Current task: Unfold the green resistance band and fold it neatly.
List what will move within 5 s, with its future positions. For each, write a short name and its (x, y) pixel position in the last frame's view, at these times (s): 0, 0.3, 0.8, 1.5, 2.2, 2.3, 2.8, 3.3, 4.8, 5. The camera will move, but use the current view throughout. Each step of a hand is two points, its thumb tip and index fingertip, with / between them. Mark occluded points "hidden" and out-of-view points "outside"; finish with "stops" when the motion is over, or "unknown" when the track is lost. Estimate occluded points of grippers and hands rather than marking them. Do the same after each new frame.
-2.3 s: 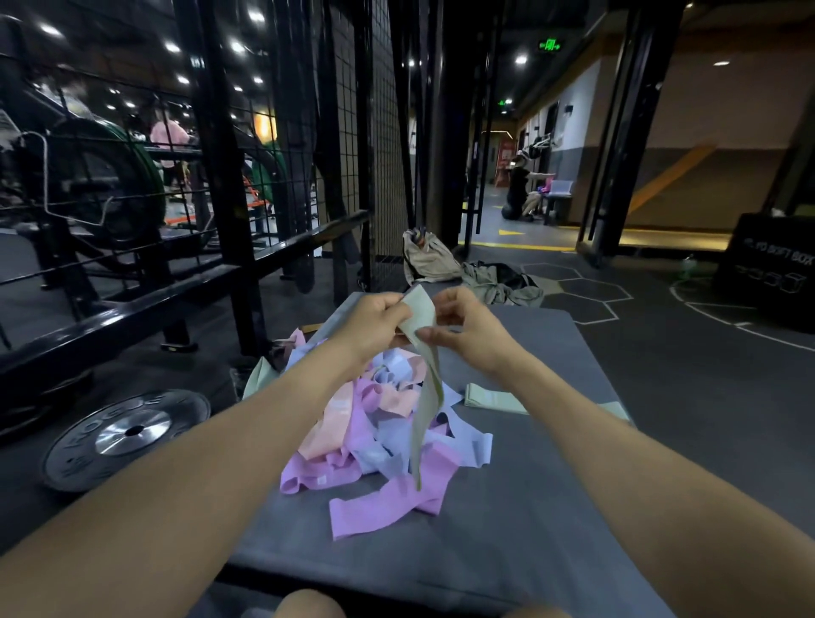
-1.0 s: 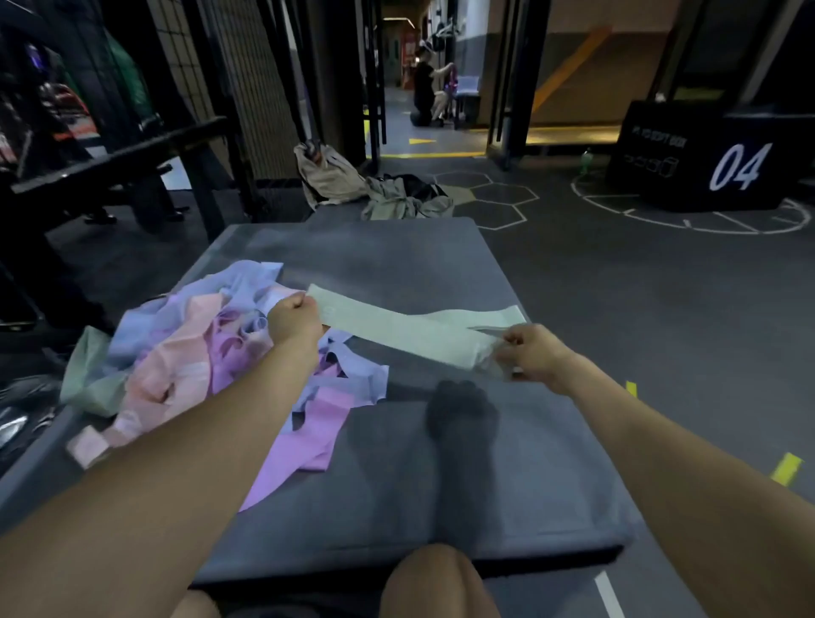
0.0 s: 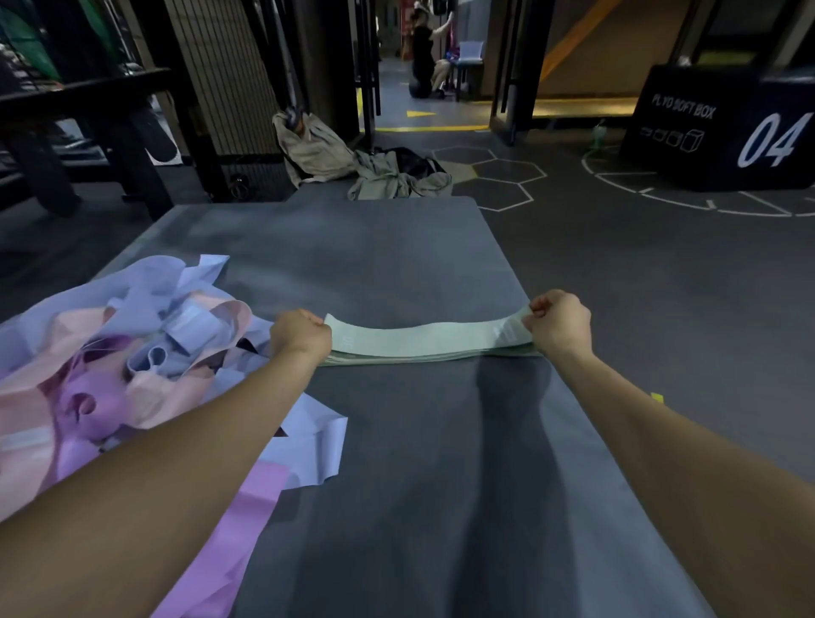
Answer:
light green resistance band: (427, 339) (423, 340) (412, 343) (404, 345) (380, 360) stops
light green resistance band: outside outside outside outside outside outside outside outside (6, 375) outside
left hand: (314, 325)/(318, 323) (323, 335)/(323, 329) (347, 371)/(348, 308) (346, 363)/(349, 331) (171, 373)/(194, 338) (96, 385)/(124, 350) outside outside outside outside
right hand: (534, 316)/(532, 308) (528, 321)/(532, 310) (418, 366)/(419, 315) (415, 357)/(414, 320) (232, 371)/(243, 340) (169, 385)/(183, 358) outside (4, 427)/(17, 419) outside/(8, 178) outside/(7, 251)

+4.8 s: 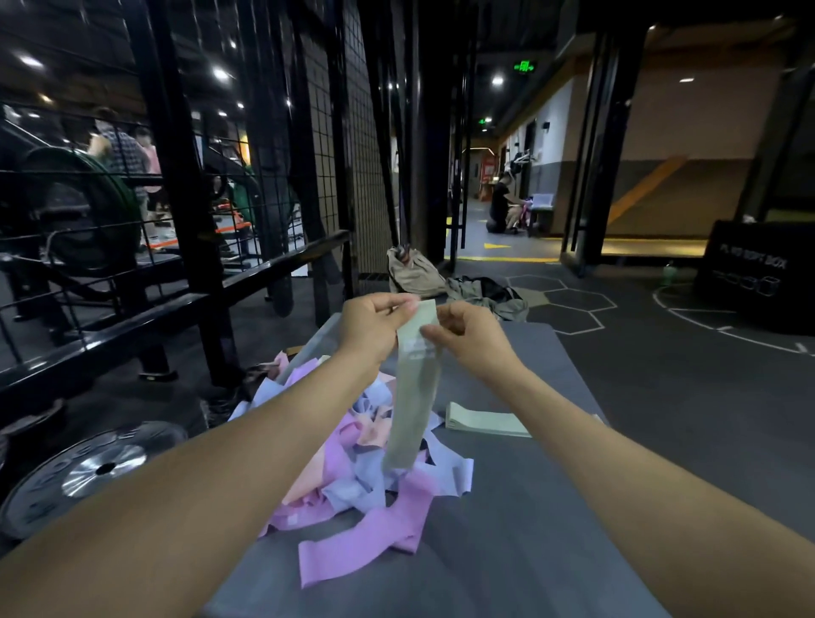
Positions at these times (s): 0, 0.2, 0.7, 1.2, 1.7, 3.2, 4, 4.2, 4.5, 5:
light green resistance band: (414, 382) (417, 395) (411, 392) (445, 407) (496, 419) (521, 419) (509, 419) stops
left hand: (415, 306)/(419, 302) (424, 314)/(422, 310) (408, 291)/(406, 293) (355, 331)/(357, 342) (392, 369)/(386, 378) (482, 425)/(479, 390) (458, 419)/(461, 396) (410, 413)/(417, 397) (316, 423)/(325, 407) (272, 454)/(272, 434)
right hand: (420, 328)/(420, 323) (421, 330)/(427, 345) (418, 402)/(429, 385) (482, 424)/(515, 437) (577, 441)/(580, 439) (535, 433)/(537, 399) (489, 423)/(489, 393) (437, 422)/(442, 404) (357, 431)/(360, 425) (314, 447)/(307, 411)

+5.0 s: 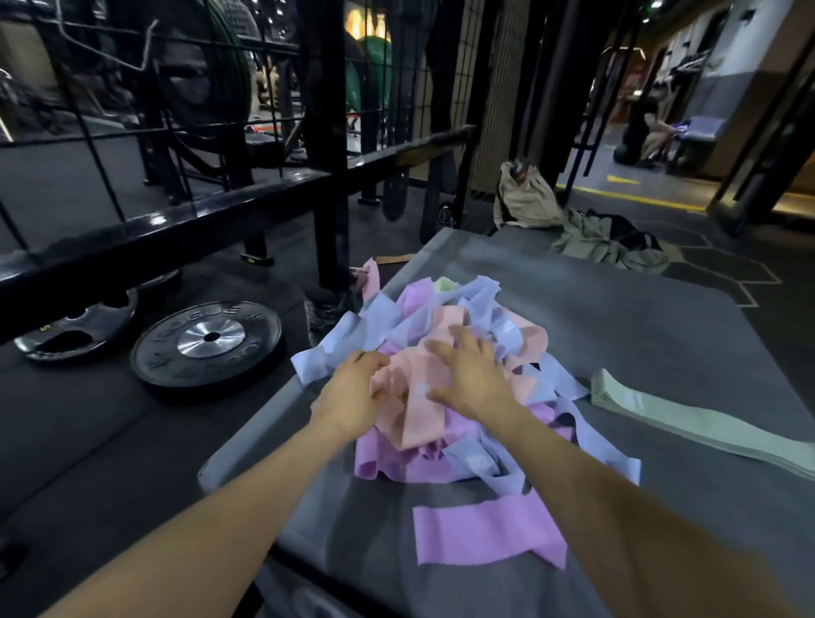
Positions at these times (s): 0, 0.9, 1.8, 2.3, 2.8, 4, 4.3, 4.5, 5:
light green resistance band: (446, 284) (446, 284) (438, 293) (500, 202) (550, 348) (619, 359) (719, 361) (768, 303) (741, 377)
left hand: (386, 385)/(386, 361) (422, 320)/(425, 307) (420, 299)/(421, 309) (486, 214)/(486, 211) (544, 321)/(536, 311) (623, 228)/(616, 261) (709, 167)/(739, 192) (741, 179)/(794, 192) (608, 244)/(633, 256)
right hand: (433, 388)/(429, 343) (475, 341)/(477, 323) (479, 344)/(477, 331) (516, 278)/(525, 264) (573, 327)/(598, 346) (696, 228)/(726, 231) (719, 215)/(728, 196) outside/(800, 152) (746, 445)/(755, 433)

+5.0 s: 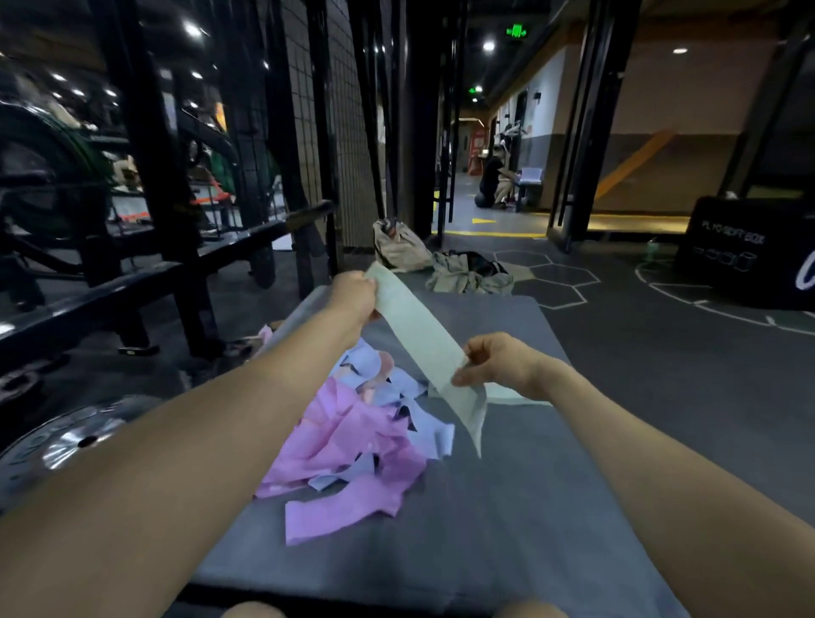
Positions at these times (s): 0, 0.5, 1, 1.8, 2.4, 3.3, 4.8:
light green resistance band: (430, 347) (496, 364) (527, 359) (518, 365) (508, 365) (482, 387) (482, 387)
left hand: (370, 285)/(385, 290) (379, 343)/(391, 335) (436, 355)/(437, 357) (434, 372)/(435, 376) (448, 403)/(445, 362) (372, 349)/(375, 338) (294, 395)/(293, 386)
right hand: (454, 386)/(456, 378) (553, 406)/(549, 401) (583, 378)/(587, 378) (579, 386)/(582, 384) (508, 410)/(508, 371) (407, 355)/(415, 345) (321, 406)/(309, 405)

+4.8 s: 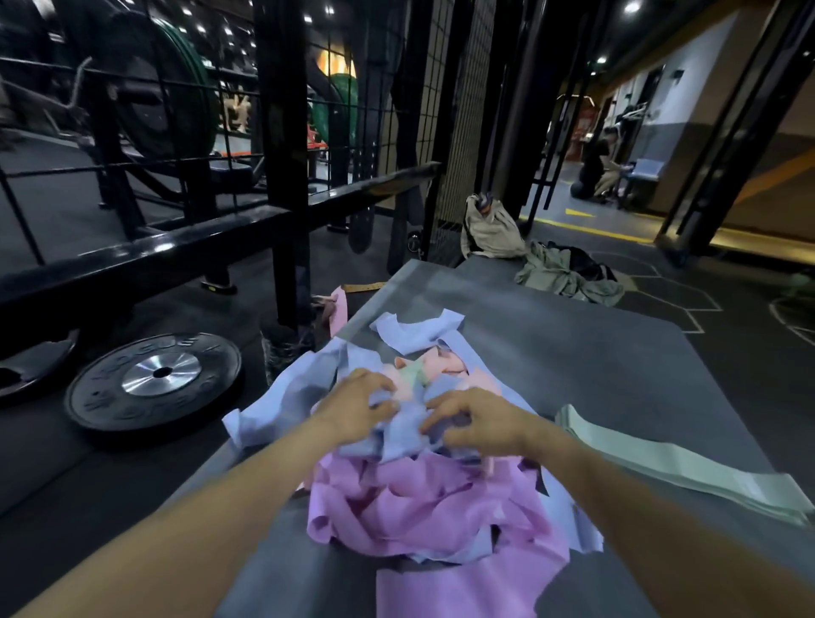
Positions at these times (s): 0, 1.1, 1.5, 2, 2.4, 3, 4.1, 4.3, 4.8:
light green resistance band: (414, 372) (458, 301) (573, 272) (769, 469) outside (747, 586) (722, 485) (731, 460) (697, 459)
left hand: (396, 404)/(393, 389) (435, 339)/(417, 330) (539, 282)/(531, 286) (681, 308)/(618, 349) (629, 429)/(607, 469) (710, 424)/(719, 438) (550, 392)/(565, 398) (574, 384)/(589, 400) (579, 398)/(579, 403)
right hand: (438, 437)/(419, 428) (508, 256)/(491, 258) (641, 165)/(624, 172) (746, 352)/(764, 384) outside (717, 452)/(727, 434) outside outside (801, 480)/(805, 477)

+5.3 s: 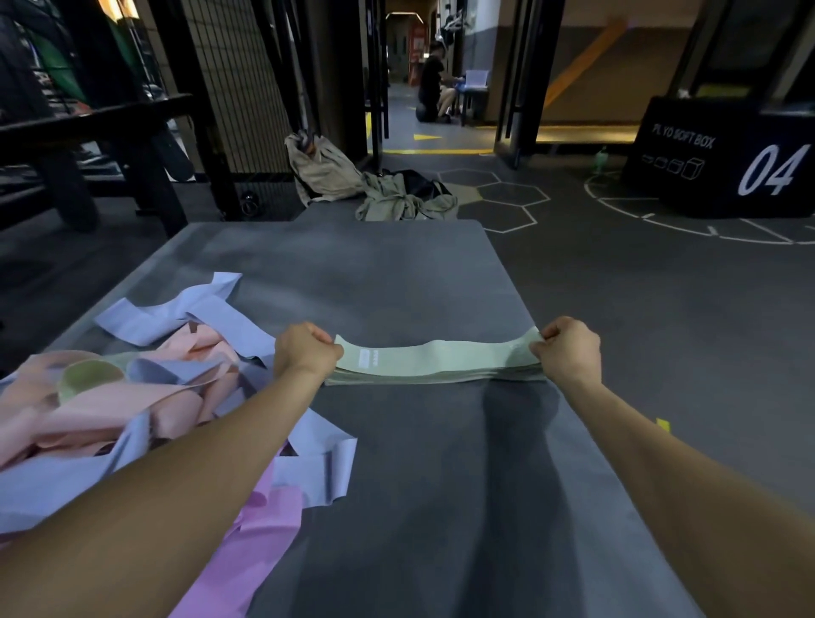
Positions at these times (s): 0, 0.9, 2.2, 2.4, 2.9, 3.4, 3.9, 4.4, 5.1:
light green resistance band: (437, 357) (392, 361) outside stops
light green resistance band: (89, 377) (89, 377) (89, 377) (94, 387) outside outside (57, 451) (32, 489) (83, 495)
left hand: (332, 347)/(330, 340) (350, 386)/(351, 346) (56, 380)/(51, 363) (82, 379)/(96, 370) outside outside outside (6, 307)/outside (35, 236)/outside
right hand: (539, 341)/(544, 337) (422, 382)/(423, 336) (93, 391)/(117, 370) (130, 387)/(147, 370) (40, 247)/(80, 272) outside (155, 300)/(159, 282) (138, 326)/(151, 337) (86, 430)/(64, 407)

